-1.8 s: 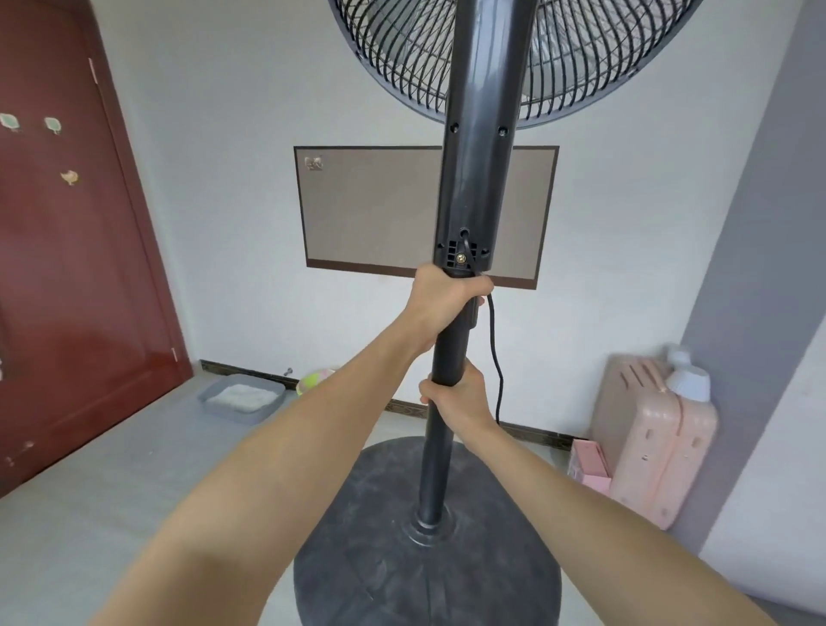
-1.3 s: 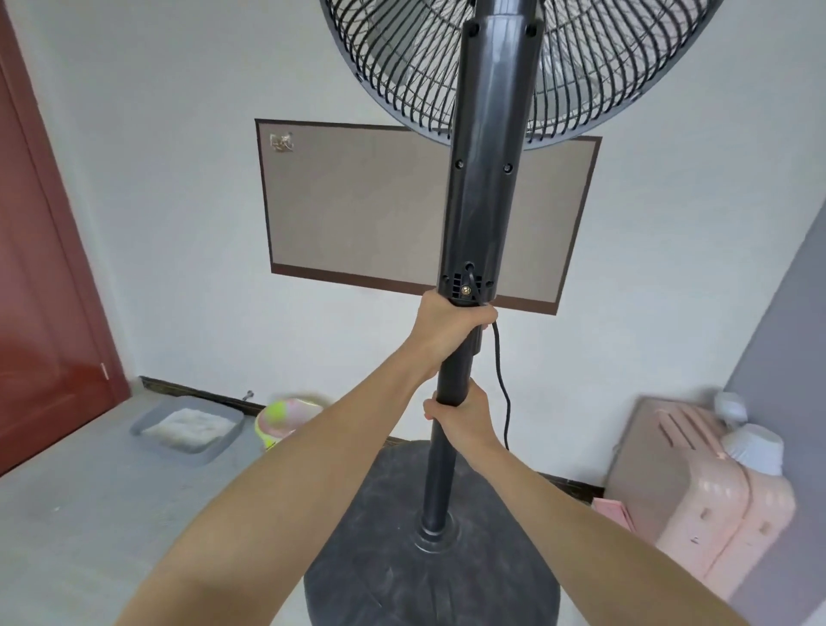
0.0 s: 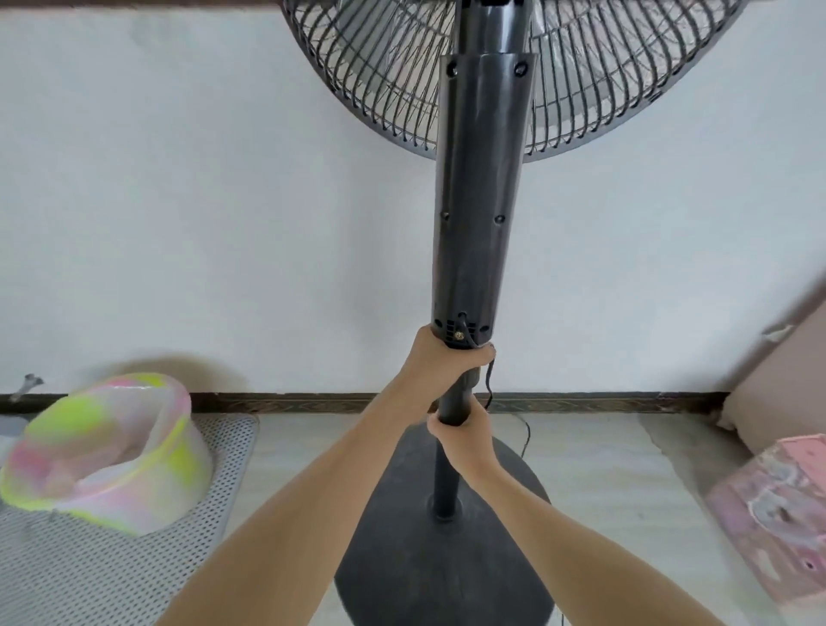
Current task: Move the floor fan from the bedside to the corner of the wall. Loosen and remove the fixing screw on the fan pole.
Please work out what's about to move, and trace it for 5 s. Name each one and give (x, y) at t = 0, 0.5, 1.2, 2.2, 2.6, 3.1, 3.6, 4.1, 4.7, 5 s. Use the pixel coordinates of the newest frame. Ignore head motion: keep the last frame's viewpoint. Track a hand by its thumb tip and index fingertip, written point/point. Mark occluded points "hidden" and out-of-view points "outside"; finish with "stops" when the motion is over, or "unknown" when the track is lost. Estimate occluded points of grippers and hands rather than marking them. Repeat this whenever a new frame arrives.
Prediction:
black pedestal fan: (463, 310) (439, 398) (432, 399) (402, 404) (421, 391) (436, 402) (435, 397) (441, 396) (458, 363) (452, 368)
left hand: (493, 351)/(485, 342) (458, 432)/(454, 421) (450, 451)/(436, 442) (440, 481)/(424, 475) (451, 471)/(437, 459) (453, 443)/(444, 428) (449, 462)/(442, 451) (445, 451)/(439, 455) (461, 418)/(458, 419) (457, 422)/(453, 423)
right hand: (432, 423)/(437, 412) (415, 464)/(420, 452) (491, 520)/(491, 503) (597, 506)/(597, 508) (503, 453)/(499, 440) (428, 425)/(431, 412) (420, 436)/(423, 419) (412, 421)/(425, 420) (430, 384)/(441, 378) (428, 390)/(433, 393)

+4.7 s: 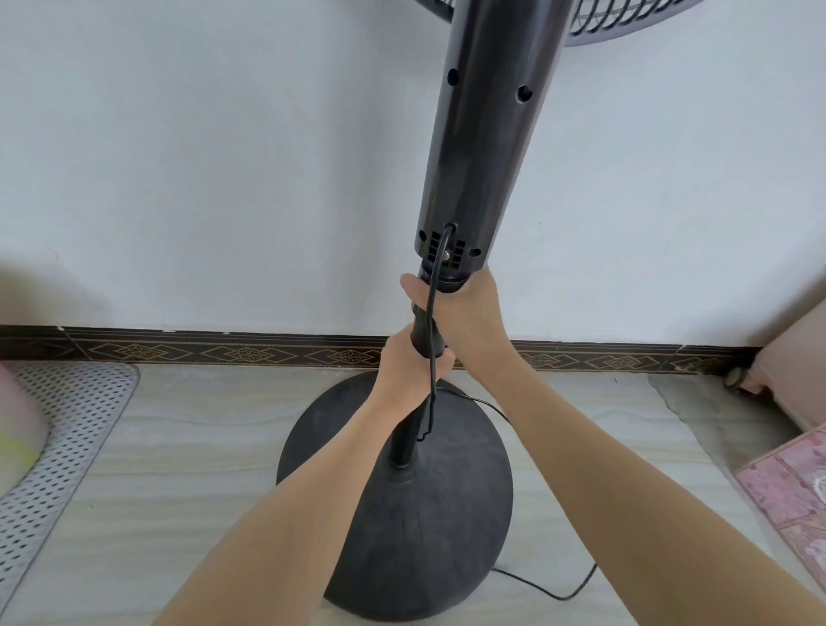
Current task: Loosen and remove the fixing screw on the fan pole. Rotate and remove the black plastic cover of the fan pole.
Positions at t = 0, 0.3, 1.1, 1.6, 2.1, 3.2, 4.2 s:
black pedestal fan: (450, 250) (440, 257) (442, 253) (445, 258) (445, 259) (450, 255) (451, 267)
left hand: (449, 352)/(445, 349) (441, 358)/(436, 357) (452, 363)/(441, 353) (446, 368)/(439, 363) (438, 356)/(436, 354) (448, 362)/(444, 353) (446, 363)/(439, 371)
right hand: (401, 280)/(421, 274) (397, 291)/(406, 296) (393, 306)/(402, 304) (397, 291)/(415, 293) (390, 282)/(435, 272) (457, 328)/(453, 277) (393, 285)/(420, 283)

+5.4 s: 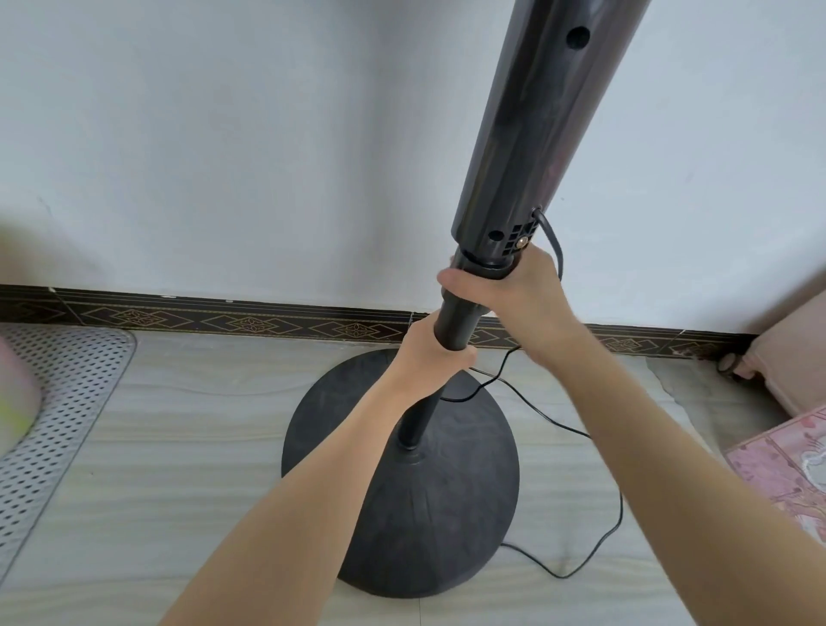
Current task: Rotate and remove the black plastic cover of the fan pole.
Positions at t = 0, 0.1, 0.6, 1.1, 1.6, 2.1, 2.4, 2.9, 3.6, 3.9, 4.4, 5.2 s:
black pedestal fan: (492, 239) (493, 238) (490, 237) (488, 236) (486, 234) (487, 238) (487, 236) (489, 234) (490, 238) (486, 238) (482, 243) (499, 206)
left hand: (474, 351)/(471, 338) (476, 353)/(473, 337) (473, 352)/(471, 340) (473, 351)/(469, 342) (471, 350)/(466, 339) (470, 360)/(467, 347) (469, 348)/(466, 343) (473, 351)/(470, 339) (473, 352)/(469, 340) (469, 360)/(466, 345) (500, 314)/(479, 291) (498, 321)/(493, 311)
right hand: (439, 279)/(450, 259) (460, 297)/(446, 260) (448, 296)/(450, 270) (430, 273)/(445, 270) (427, 279)/(441, 268) (436, 292)/(440, 273) (435, 260)/(463, 255) (440, 258)/(482, 243) (459, 284)/(474, 252) (450, 291)/(458, 264) (528, 166)/(563, 121) (470, 97)/(553, 72)

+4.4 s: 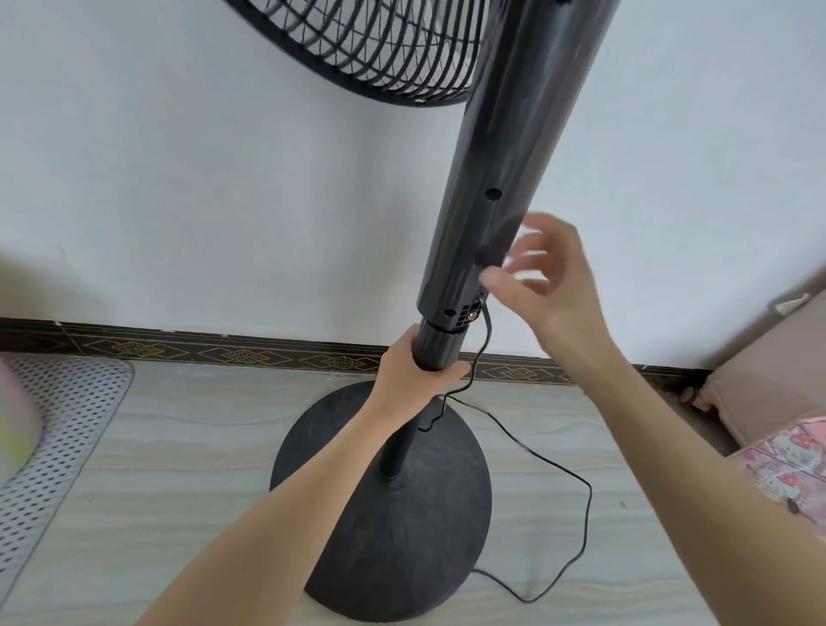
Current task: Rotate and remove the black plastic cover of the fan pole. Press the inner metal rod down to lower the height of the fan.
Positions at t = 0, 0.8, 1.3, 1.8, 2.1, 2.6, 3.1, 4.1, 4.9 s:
black pedestal fan: (450, 305) (459, 285) (520, 176) (497, 204) (489, 232) (481, 239) (513, 197) (562, 88) (512, 159)
left hand: (465, 366)/(448, 345) (462, 372)/(458, 365) (477, 378)/(463, 344) (481, 331)/(468, 320) (480, 331)/(468, 314) (473, 335)/(464, 320) (483, 341)/(471, 320) (528, 243)/(523, 239) (538, 214)/(504, 260)
right hand: (472, 272)/(503, 233) (430, 218)/(495, 195) (519, 18)/(595, 12) (508, 106)/(542, 66) (484, 142)/(525, 120) (447, 240)/(470, 222) (471, 168)/(505, 164) (550, 21)/(560, 22) (460, 346)/(453, 305)

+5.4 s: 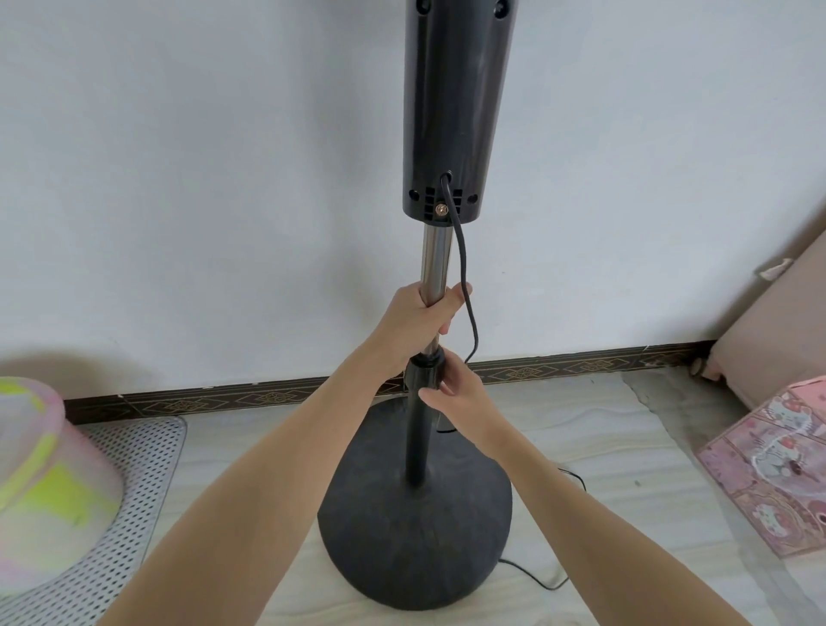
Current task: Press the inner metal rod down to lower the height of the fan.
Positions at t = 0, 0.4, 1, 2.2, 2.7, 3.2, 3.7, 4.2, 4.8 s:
black pedestal fan: (439, 232) (444, 234) (421, 217) (423, 219) (427, 219) (425, 218) (422, 218) (411, 220) (397, 217)
left hand: (468, 279)/(444, 322) (470, 277)/(449, 318) (453, 264)/(434, 307) (454, 264)/(433, 310) (455, 264)/(434, 311) (455, 263)/(433, 309) (450, 261)/(432, 310) (442, 261)/(423, 305) (420, 277)/(424, 288)
right hand: (419, 393)/(416, 355) (409, 379)/(417, 347) (395, 385)/(404, 344) (438, 402)/(418, 360) (393, 384)/(414, 352) (404, 382)/(404, 347) (403, 381)/(401, 351) (392, 378)/(399, 347) (386, 383)/(388, 350)

